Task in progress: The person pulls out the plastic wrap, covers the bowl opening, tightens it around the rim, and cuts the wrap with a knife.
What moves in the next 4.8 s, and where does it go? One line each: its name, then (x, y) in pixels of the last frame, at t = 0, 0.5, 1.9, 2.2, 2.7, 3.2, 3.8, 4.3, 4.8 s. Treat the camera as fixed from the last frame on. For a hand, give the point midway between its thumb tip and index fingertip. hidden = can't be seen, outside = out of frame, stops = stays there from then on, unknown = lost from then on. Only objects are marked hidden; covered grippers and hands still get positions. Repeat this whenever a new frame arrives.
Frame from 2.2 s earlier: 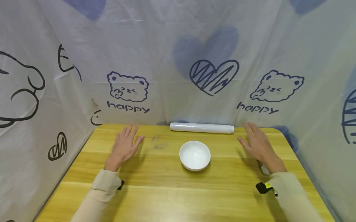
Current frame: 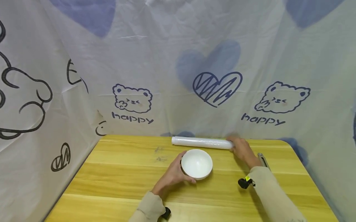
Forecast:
left hand: (189, 162) (188, 158) (175, 146) (174, 145) stops

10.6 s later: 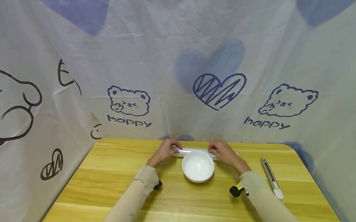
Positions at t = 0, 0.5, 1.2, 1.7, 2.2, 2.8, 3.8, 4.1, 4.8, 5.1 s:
roll of plastic wrap: (203, 152) (203, 152) (202, 152) (202, 152) (202, 153) (200, 152) (198, 150) stops
left hand: (179, 148) (183, 149) (190, 147) (189, 143) (179, 147) (180, 141) (175, 138) (174, 134) (172, 127) (172, 125)
right hand: (206, 149) (206, 144) (207, 141) (202, 144) (201, 144) (212, 147) (211, 140) (211, 136) (212, 128) (212, 127)

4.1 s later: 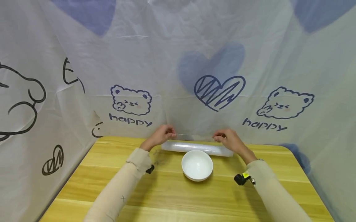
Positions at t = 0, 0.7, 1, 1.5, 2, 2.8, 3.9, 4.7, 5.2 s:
roll of plastic wrap: (197, 148) (198, 146) (198, 147) (197, 148) (197, 150) (197, 153) (198, 154) stops
left hand: (174, 134) (173, 126) (173, 125) (174, 123) (173, 121) (172, 119) (170, 135) (168, 170) (168, 185)
right hand: (210, 136) (212, 128) (212, 127) (212, 125) (212, 124) (213, 120) (218, 138) (218, 176) (216, 190)

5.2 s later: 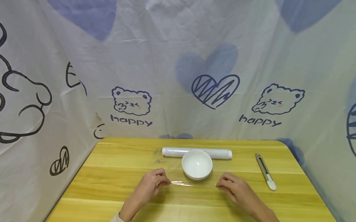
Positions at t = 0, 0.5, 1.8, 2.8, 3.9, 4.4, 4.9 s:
roll of plastic wrap: (197, 152) (197, 153) (197, 153) (197, 153) (196, 153) (196, 153) (203, 158)
left hand: (169, 180) (171, 183) (176, 169) (181, 166) (190, 172) (181, 164) (174, 157)
right hand: (215, 184) (214, 186) (210, 172) (208, 168) (209, 142) (208, 147) (210, 158)

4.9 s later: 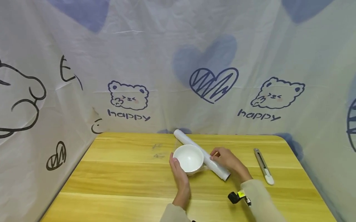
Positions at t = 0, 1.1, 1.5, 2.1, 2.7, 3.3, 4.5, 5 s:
roll of plastic wrap: (201, 154) (204, 162) (203, 162) (203, 161) (208, 159) (213, 156) (218, 158) (219, 159)
left hand: (172, 153) (171, 144) (174, 143) (179, 154) stops
right hand: (208, 154) (204, 161) (204, 159) (201, 155) (206, 154) (209, 150) (213, 152) (216, 152)

